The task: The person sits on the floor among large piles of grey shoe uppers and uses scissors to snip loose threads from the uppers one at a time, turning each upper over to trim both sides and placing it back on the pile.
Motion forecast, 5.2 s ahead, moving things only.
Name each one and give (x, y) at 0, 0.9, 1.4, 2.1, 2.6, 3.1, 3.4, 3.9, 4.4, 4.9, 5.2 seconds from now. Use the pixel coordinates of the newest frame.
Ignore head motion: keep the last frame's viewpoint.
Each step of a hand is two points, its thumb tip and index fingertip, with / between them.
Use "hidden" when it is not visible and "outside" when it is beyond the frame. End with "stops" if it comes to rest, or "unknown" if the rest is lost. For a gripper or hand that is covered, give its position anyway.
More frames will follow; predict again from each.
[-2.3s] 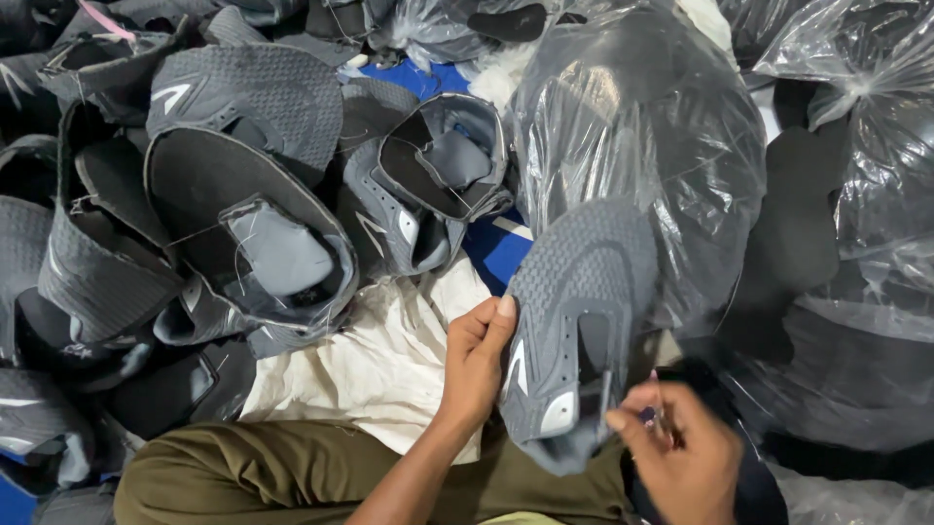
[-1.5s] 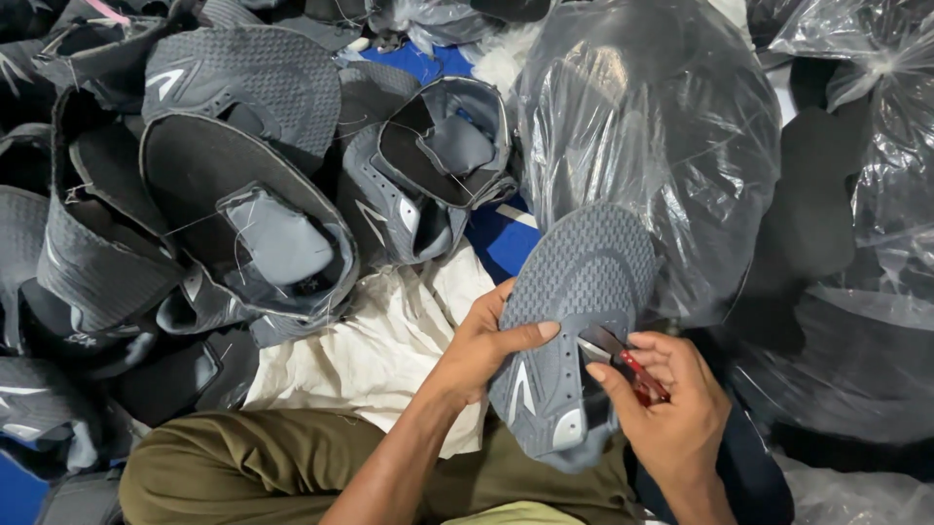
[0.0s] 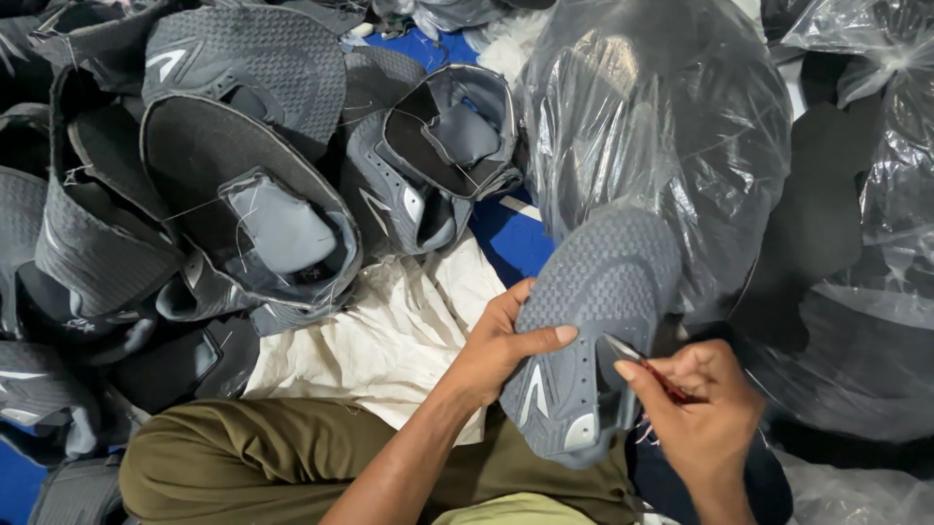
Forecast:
grey knit shoe upper: (591, 332) (582, 334) (576, 331) (578, 345) (583, 362) (578, 330) (576, 324) (588, 333) (574, 309) (560, 307) (560, 310)
red-handled thread snips: (642, 366) (651, 356) (645, 369) (744, 376) (706, 360) (658, 430) (637, 399) (609, 357) (690, 350) (676, 355) (662, 364)
left hand: (567, 334)/(570, 296) (555, 328)/(564, 284) (552, 321)/(559, 277) (534, 315)/(549, 279) (520, 288)/(545, 305) (454, 297)/(520, 298) (522, 344)/(529, 302) (544, 359)/(546, 312) (530, 338)/(521, 289) (516, 332)/(525, 309) (520, 336)/(539, 343)
right hand: (631, 365)/(669, 370) (635, 352)/(674, 358) (637, 376)/(672, 365) (686, 374)/(705, 336) (669, 353)/(679, 352) (651, 400)/(629, 380) (668, 381)/(649, 360) (585, 373)/(602, 328) (665, 357)/(661, 342) (647, 350)/(653, 349) (630, 358)/(642, 367)

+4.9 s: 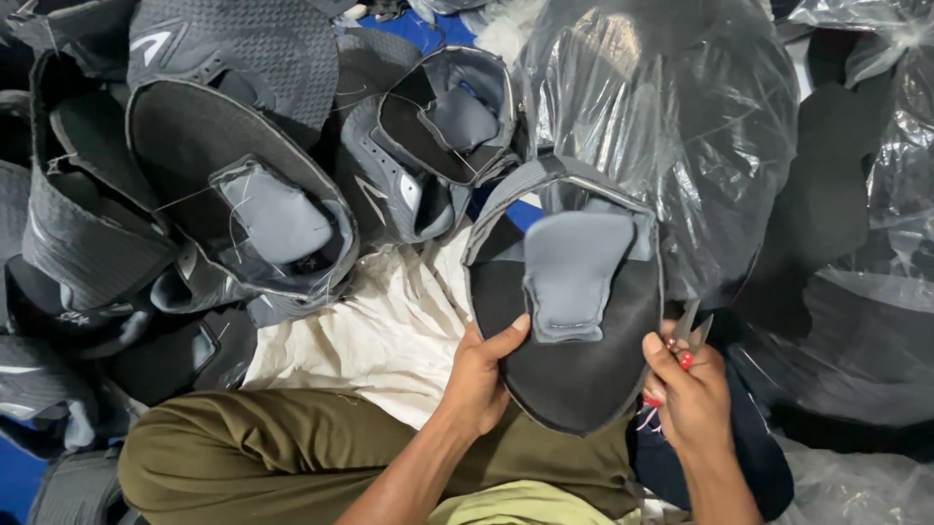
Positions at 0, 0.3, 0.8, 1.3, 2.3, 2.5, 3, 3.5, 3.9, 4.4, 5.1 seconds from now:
grey knit shoe upper: (566, 296) (566, 298) (566, 284) (572, 283) (587, 319) (590, 330) (593, 337) (596, 339) (598, 344) (597, 341) (598, 334)
red-handled thread snips: (682, 347) (668, 355) (703, 353) (647, 375) (713, 324) (720, 318) (725, 299) (725, 309) (726, 310) (732, 312) (748, 327)
left hand: (523, 321)/(531, 296) (527, 324)/(545, 332) (543, 350)/(550, 312) (545, 347)/(552, 306) (552, 362)/(561, 335) (557, 369)/(561, 337) (558, 374)/(552, 333) (561, 376)/(560, 332) (562, 381)/(559, 335) (560, 378)/(559, 337) (557, 371)/(552, 327)
right hand: (653, 341)/(658, 341) (635, 348)/(646, 358) (662, 338)/(668, 327) (609, 373)/(606, 362) (686, 327)/(740, 314) (696, 316)/(747, 313) (719, 307)/(751, 296) (720, 324)/(757, 319) (715, 318)/(756, 306) (715, 328)/(756, 298) (748, 348)/(760, 320)

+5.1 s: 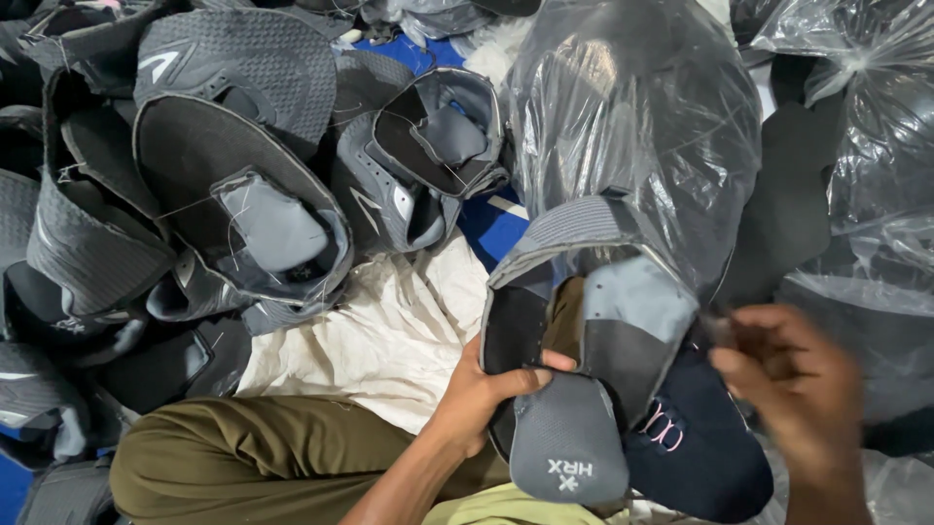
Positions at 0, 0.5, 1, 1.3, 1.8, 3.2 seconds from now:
grey knit shoe upper: (582, 344) (577, 349) (576, 353) (573, 351) (555, 342) (523, 320)
red-handled thread snips: (725, 332) (695, 308) (677, 298) (706, 308) (668, 334) (634, 352)
left hand: (543, 381)/(538, 339) (544, 385)/(538, 343) (544, 393)/(539, 345) (540, 387)/(533, 342) (487, 320)/(514, 330) (491, 338)/(498, 327)
right hand: (726, 354)/(737, 326) (687, 322)/(717, 303) (673, 320)/(701, 300) (684, 326)/(709, 305) (626, 342)/(632, 325) (598, 342)/(583, 341)

